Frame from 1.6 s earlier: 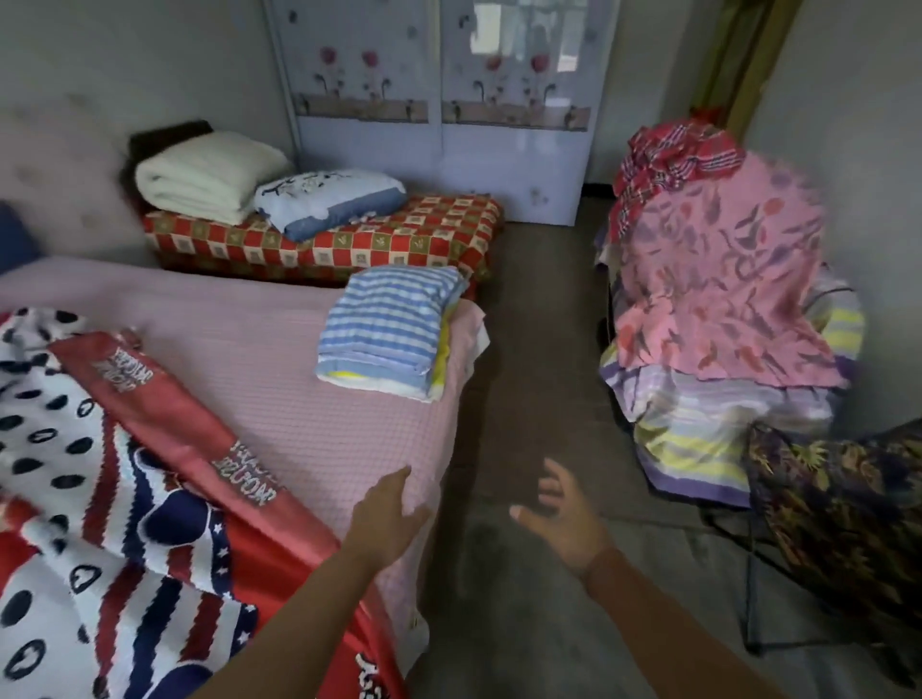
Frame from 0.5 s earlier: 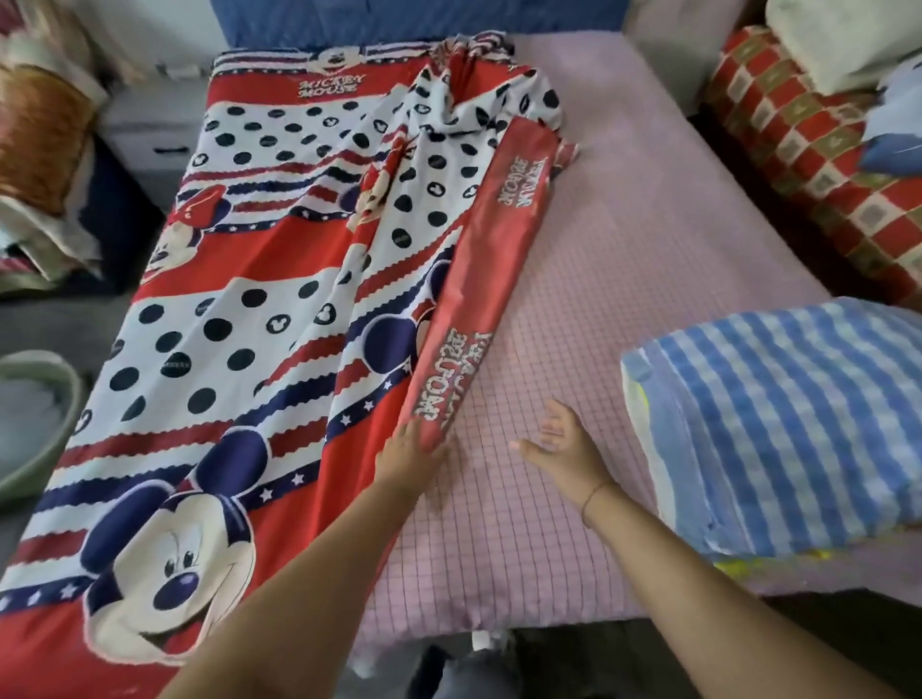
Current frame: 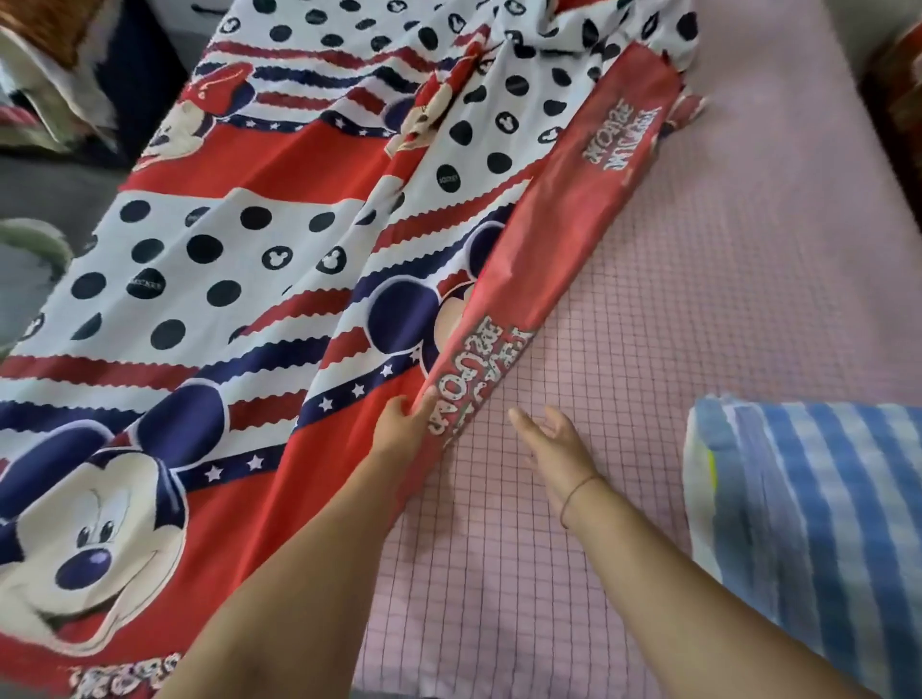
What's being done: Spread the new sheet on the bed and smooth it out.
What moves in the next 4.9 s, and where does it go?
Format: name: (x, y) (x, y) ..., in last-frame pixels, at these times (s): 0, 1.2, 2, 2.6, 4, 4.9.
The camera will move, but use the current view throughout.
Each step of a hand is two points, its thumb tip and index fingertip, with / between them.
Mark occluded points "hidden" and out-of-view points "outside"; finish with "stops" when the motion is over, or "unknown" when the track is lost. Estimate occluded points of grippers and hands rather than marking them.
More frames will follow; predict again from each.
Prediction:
red, white and blue Mickey Mouse sheet: (324, 231) (387, 296) (415, 321) (370, 385) (388, 424) (402, 477)
left hand: (437, 384)/(412, 397) (502, 512)/(547, 526) (529, 624)/(530, 626) (494, 697)/(489, 686) outside/(481, 695) outside
right hand: (506, 405)/(538, 405) (617, 504)/(609, 508) (683, 536)/(702, 539) (598, 486)/(598, 483) (665, 627)/(683, 632) (695, 636)/(717, 609)

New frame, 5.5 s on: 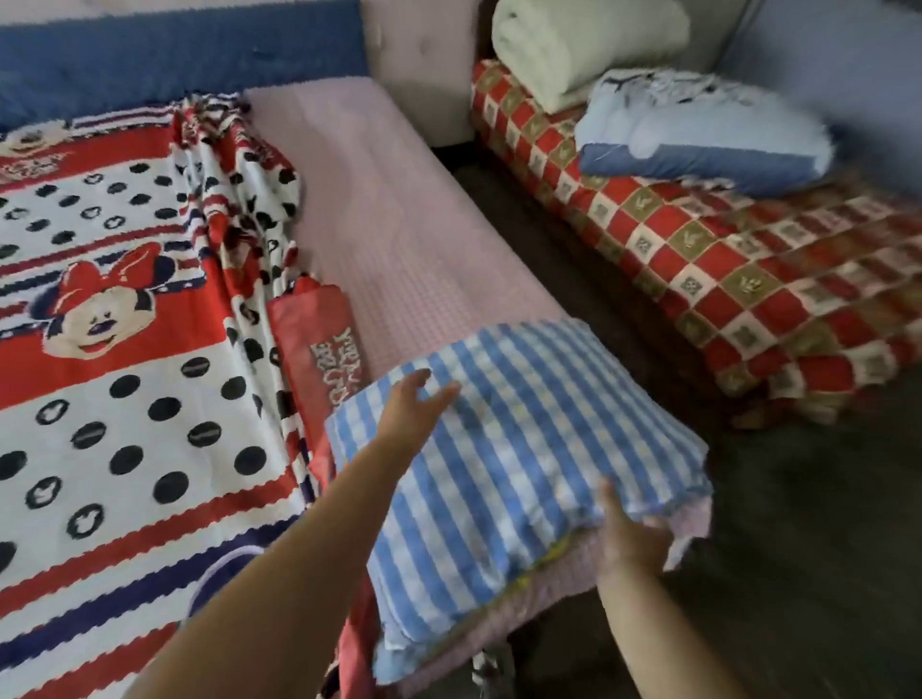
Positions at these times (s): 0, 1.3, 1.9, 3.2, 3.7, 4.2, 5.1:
blue and white checked pillow: (519, 461) (314, 550) outside hidden hidden hidden hidden
yellow pillow: (547, 555) (547, 555) (547, 555) (547, 555) (547, 555) (474, 480) (503, 472)
left hand: (456, 383)/(431, 374) (333, 370)/(324, 359) outside outside (199, 652)/(231, 559) (418, 438)/(407, 392) (507, 386)/(488, 382)
right hand: (597, 471)/(632, 508) (323, 603)/(416, 559) outside outside outside (533, 551)/(523, 556) (565, 430)/(562, 456)

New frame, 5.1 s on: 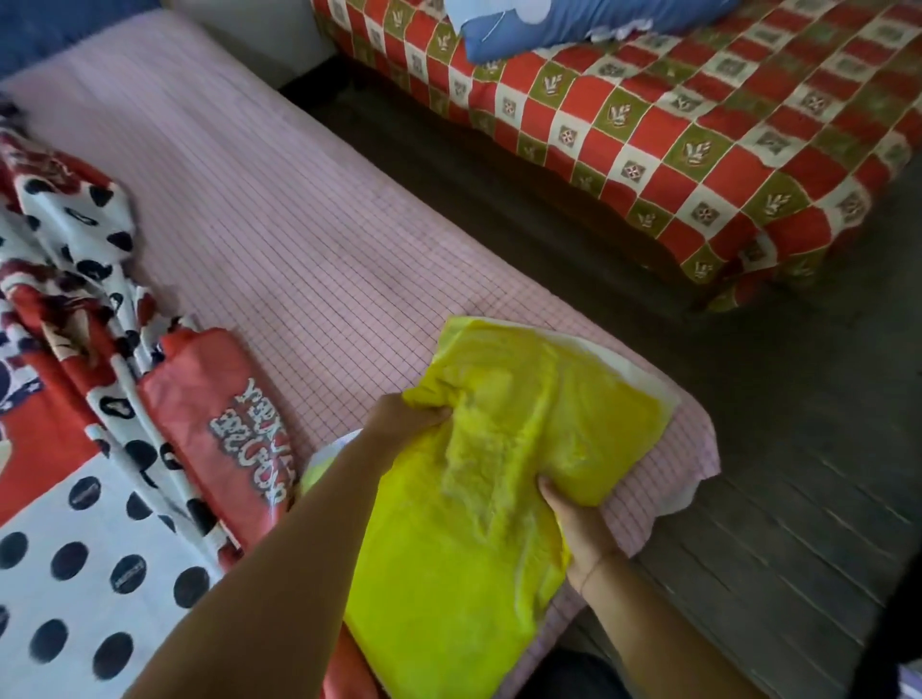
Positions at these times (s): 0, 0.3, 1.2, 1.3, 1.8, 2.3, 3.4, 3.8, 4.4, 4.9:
yellow pillow: (483, 490) (523, 492) outside outside outside outside outside stops
left hand: (450, 416)/(428, 410) (469, 390)/(458, 382) outside outside outside outside outside outside (617, 503)/(568, 417) (723, 154)/(658, 145)
right hand: (533, 465)/(540, 469) (601, 481)/(623, 451) outside outside outside outside outside outside (771, 523)/(770, 464) (824, 144)/(804, 129)

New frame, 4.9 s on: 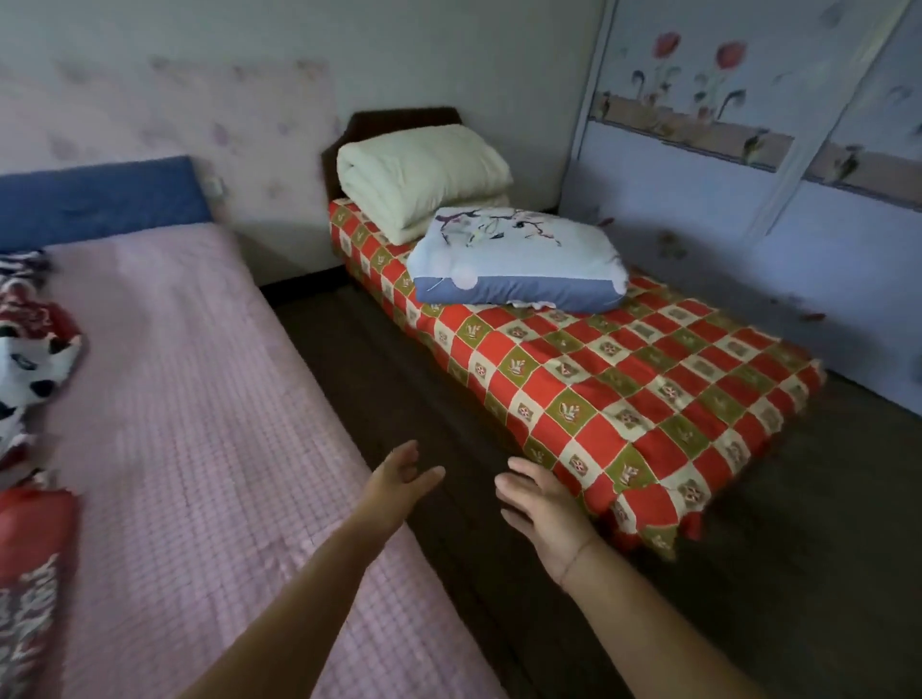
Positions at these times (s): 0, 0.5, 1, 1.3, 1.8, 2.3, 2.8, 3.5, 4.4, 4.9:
red, white and blue Mickey Mouse sheet: (26, 418) (26, 418) (26, 418) (26, 418) (26, 418) (26, 418) outside outside (273, 399) (356, 490)
left hand: (444, 461)/(420, 435) (410, 396)/(380, 392) (279, 383)/(249, 400) (192, 466)/(167, 501) (87, 477)/(77, 522) (54, 526)/(58, 564) (52, 543)/(78, 549) (200, 554)/(197, 564) (523, 655)/(524, 660) outside
right hand: (498, 476)/(504, 455) (460, 349)/(455, 343) (306, 327)/(301, 327) (205, 399)/(204, 401) (65, 447)/(72, 453) (21, 509)/(40, 506) (67, 506)/(99, 540) (113, 484)/(113, 500) (455, 479)/(452, 481) (537, 555)/(533, 557)

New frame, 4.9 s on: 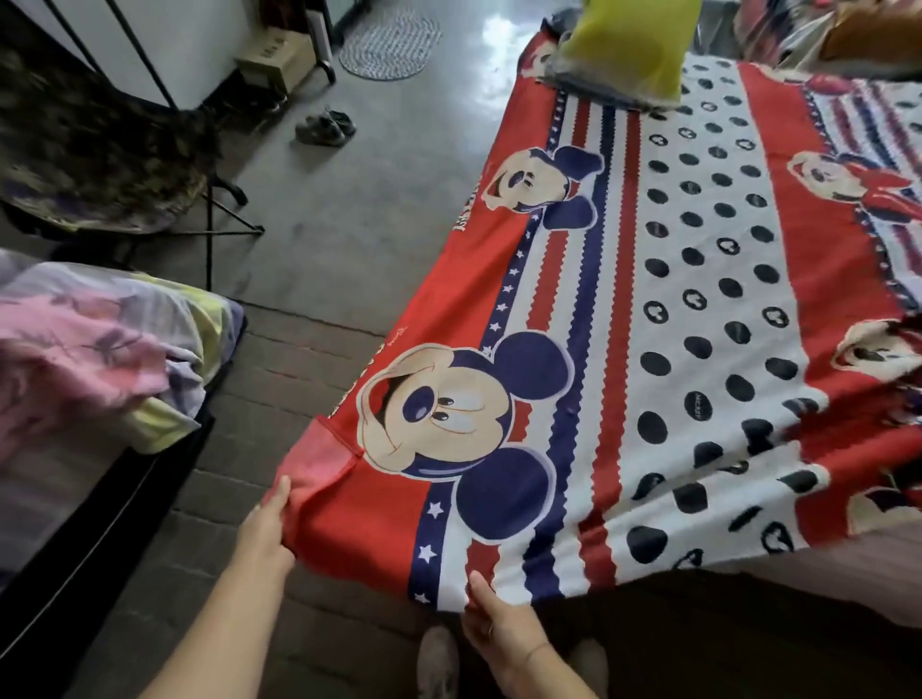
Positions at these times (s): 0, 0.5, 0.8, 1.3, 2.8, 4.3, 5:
red, white and blue Mickey Mouse sheet: (691, 317) (611, 348) (646, 352) (722, 336) (734, 274) stops
left hand: (288, 471)/(290, 487) (296, 481)/(329, 489) (441, 531)/(459, 543) (428, 554)/(433, 556) (564, 525)/(554, 545) outside outside
right hand: (465, 579)/(467, 572) (452, 573)/(456, 573) (456, 573)/(452, 569) (631, 504)/(614, 501) (777, 643)/(739, 646) outside outside

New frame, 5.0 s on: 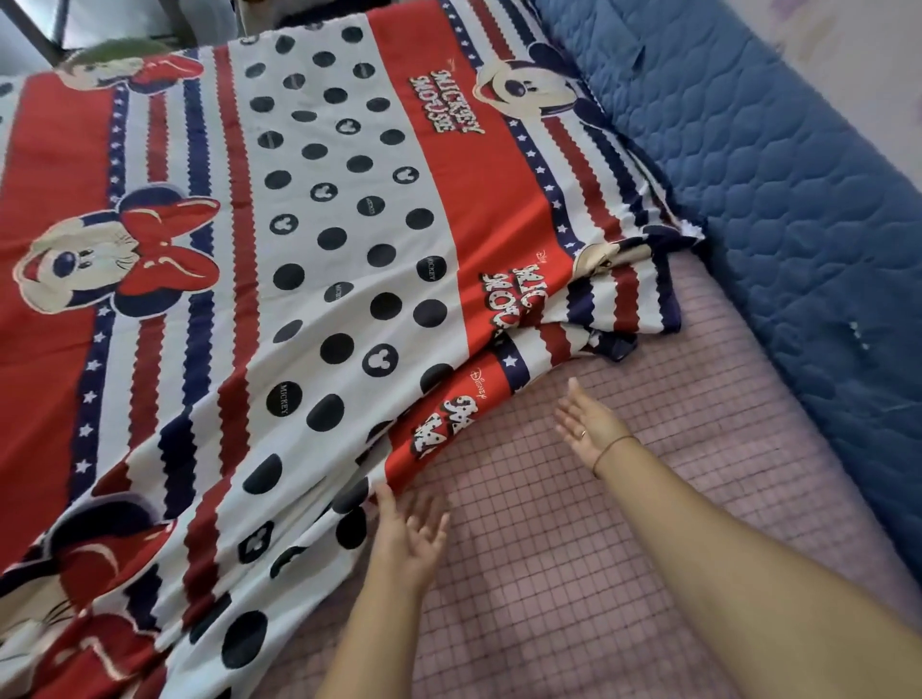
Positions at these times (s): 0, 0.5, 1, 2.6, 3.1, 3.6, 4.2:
red, white and blue Mickey Mouse sheet: (259, 331) (260, 324) (258, 336) hidden hidden (580, 681) (580, 681)
left hand: (381, 479)/(422, 489) (345, 422)/(386, 417) (379, 461)/(409, 447) unknown
right hand: (566, 378)/(558, 387) (505, 329)/(482, 337) (590, 356)/(548, 353) unknown

